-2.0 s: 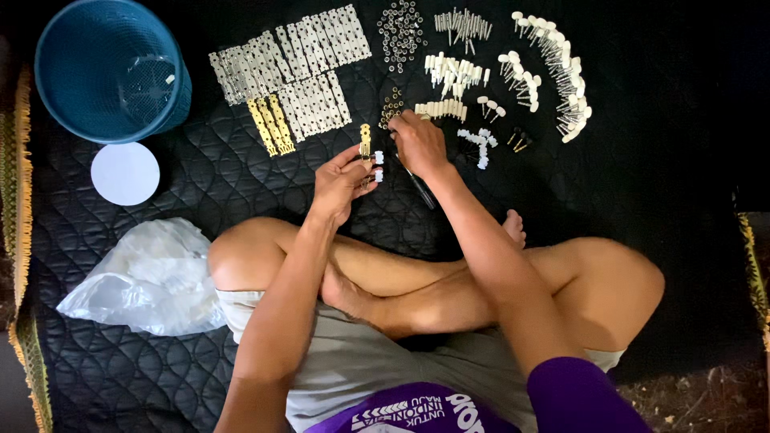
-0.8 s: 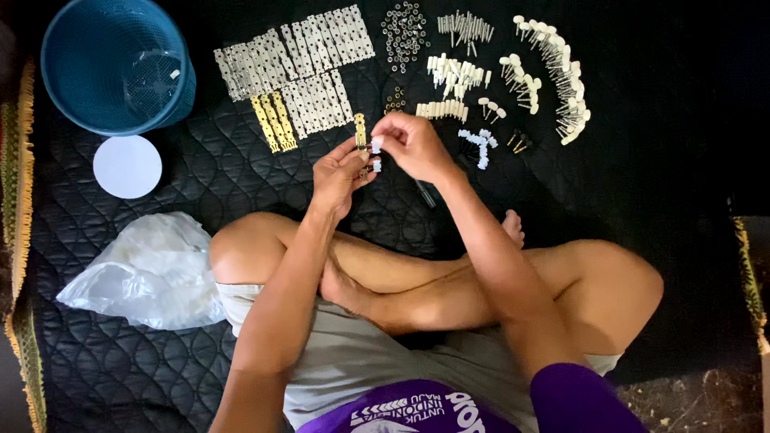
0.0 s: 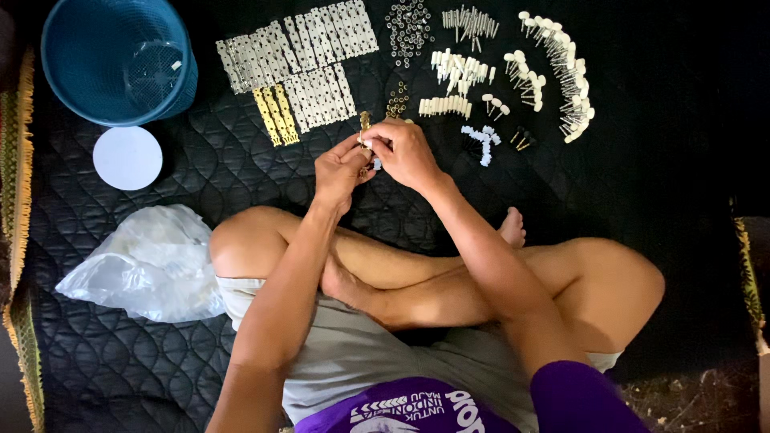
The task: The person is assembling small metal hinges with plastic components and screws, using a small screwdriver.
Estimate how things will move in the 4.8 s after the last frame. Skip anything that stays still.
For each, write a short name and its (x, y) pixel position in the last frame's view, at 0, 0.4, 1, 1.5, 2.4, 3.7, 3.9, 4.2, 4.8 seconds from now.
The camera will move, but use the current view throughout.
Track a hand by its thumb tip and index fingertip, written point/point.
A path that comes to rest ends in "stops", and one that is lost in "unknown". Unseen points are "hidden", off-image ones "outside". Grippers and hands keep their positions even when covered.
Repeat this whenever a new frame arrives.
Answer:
small black-handled screwdriver: hidden hidden hidden hidden hidden (425, 169) (433, 134) (403, 153) (399, 153)
right hand: (370, 139)/(360, 137) (373, 140)/(360, 139) (372, 140)/(356, 135) (370, 141)/(359, 137) (371, 140)/(359, 140) (423, 185)/(433, 175) (436, 157)/(435, 140) (415, 160)/(406, 143) (410, 163)/(401, 147)

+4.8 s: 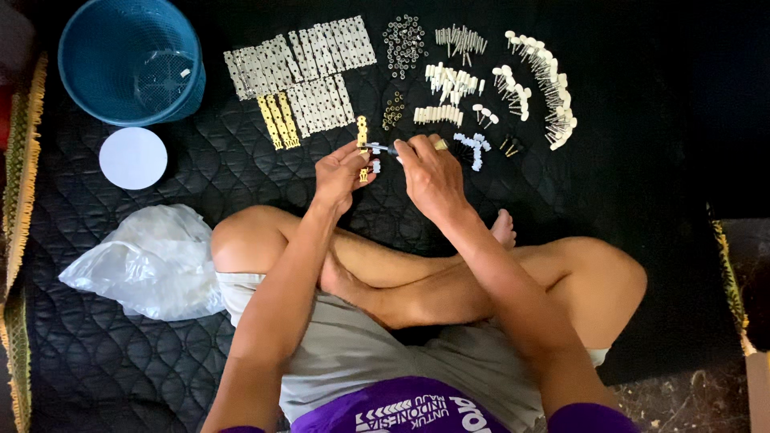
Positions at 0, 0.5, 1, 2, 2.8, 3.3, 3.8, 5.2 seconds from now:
left hand: (367, 157)/(361, 144) (368, 159)/(362, 144) (363, 157)/(351, 140) (358, 154)/(346, 135) stops

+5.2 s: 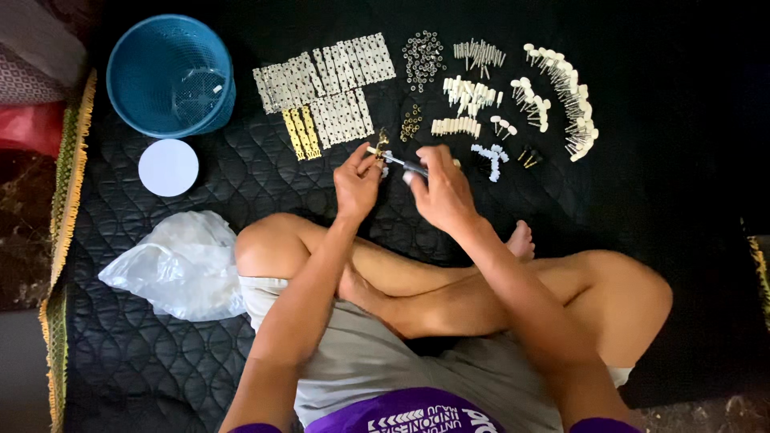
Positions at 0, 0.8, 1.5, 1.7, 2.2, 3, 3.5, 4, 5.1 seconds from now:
brass plate with white fittings: (379, 152) (379, 152) (383, 156) (383, 156) (382, 156) (367, 152) (373, 158) (395, 171) (396, 184)
small black-handled screwdriver: (411, 166) (414, 170) (412, 178) (412, 178) (412, 178) (425, 167) (413, 197) hidden (423, 200)
left hand: (377, 165)/(366, 145) (376, 165)/(365, 145) (378, 169)/(369, 143) (377, 169)/(368, 143) (377, 169)/(369, 143) (368, 161)/(355, 142) (374, 164)/(371, 148) (397, 178)/(396, 160) (396, 167)/(401, 172)
right hand: (416, 174)/(420, 163) (413, 179)/(419, 167) (409, 183)/(416, 184) (406, 183)/(414, 179) (408, 179)/(412, 177) (430, 179)/(436, 169) (410, 188)/(415, 182) (406, 171)/(405, 166) (429, 165)/(426, 160)

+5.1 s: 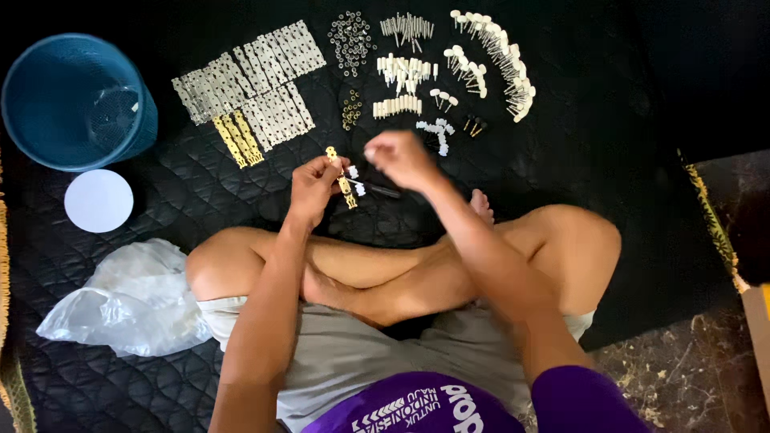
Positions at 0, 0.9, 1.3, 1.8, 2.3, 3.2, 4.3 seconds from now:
white plastic knob with metal shaft: hidden hidden (423, 137) (351, 158) (352, 157) (352, 161) (349, 164)
left hand: (338, 159)/(344, 164) (335, 159)/(338, 149) (336, 163)/(340, 149) (343, 162)/(344, 156) (339, 163)/(335, 152) (340, 169)/(336, 159) (333, 168)/(329, 158)
right hand: (372, 152)/(368, 147) (430, 132)/(432, 127) (423, 138)/(425, 134) (352, 158)/(347, 147) (351, 156)/(346, 151) (353, 158)/(347, 157) (346, 164)/(345, 160)

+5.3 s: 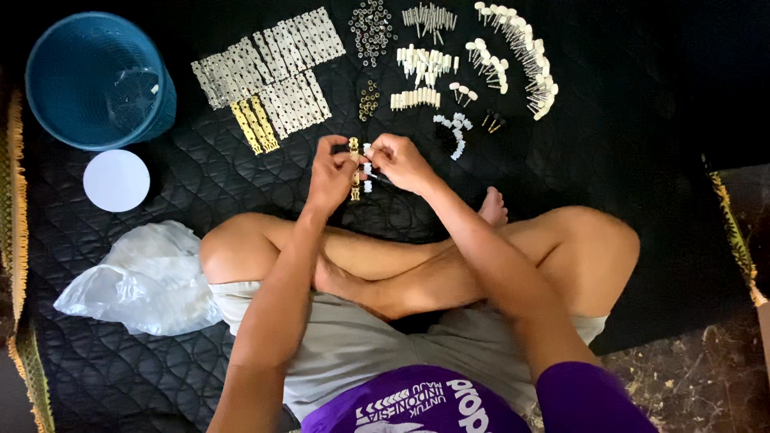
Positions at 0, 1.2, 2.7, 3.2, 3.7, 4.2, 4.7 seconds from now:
white plastic knob with metal shaft: (367, 149) (367, 134) (356, 139) (361, 148) (374, 150) (377, 153) (381, 164)
white plastic roller post: hidden (434, 61) (390, 123) (371, 139) hidden hidden hidden
left hand: (351, 160)/(348, 144) (357, 144)/(354, 129) (352, 145)/(363, 136) (350, 150)/(359, 142) (361, 152)/(362, 136) (364, 158)/(360, 140) (370, 167)/(370, 155)
right hand: (370, 153)/(370, 160) (436, 65)/(434, 64) (394, 127)/(386, 112) (370, 142)/(370, 133) (366, 140)/(364, 131) (364, 143)/(358, 135) (370, 157)/(362, 142)

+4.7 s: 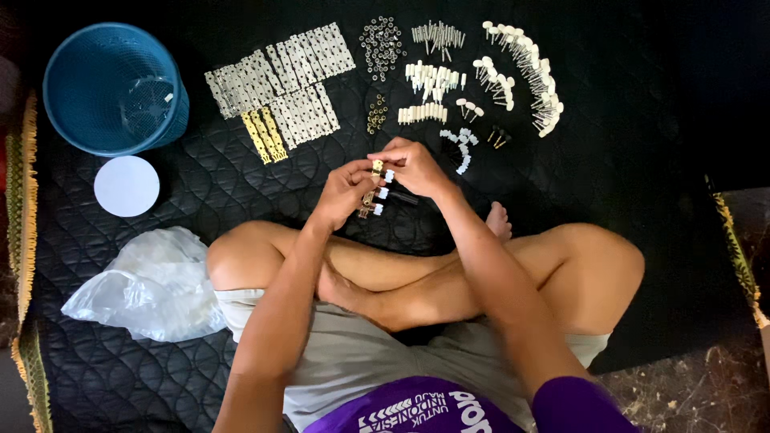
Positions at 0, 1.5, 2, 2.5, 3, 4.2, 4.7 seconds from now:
brass plate with white fittings: (371, 189) (370, 184) (371, 183) (356, 166) (353, 166) (356, 173) (358, 175)
white plastic knob with metal shaft: (389, 176) (384, 167) (385, 165) (370, 152) hidden hidden hidden
small brass gear: hidden hidden (372, 139) (373, 137) (359, 144) stops
left hand: (378, 179)/(379, 167) (372, 172)/(373, 163) (373, 171)/(376, 162) (354, 161)/(355, 146) (353, 164)/(356, 149) (359, 163)/(357, 151) (364, 163)/(361, 158)
right hand: (378, 169)/(371, 154) (372, 137)/(374, 134) (372, 138)/(375, 137) (375, 136)/(374, 135) (361, 146)/(360, 145) stops

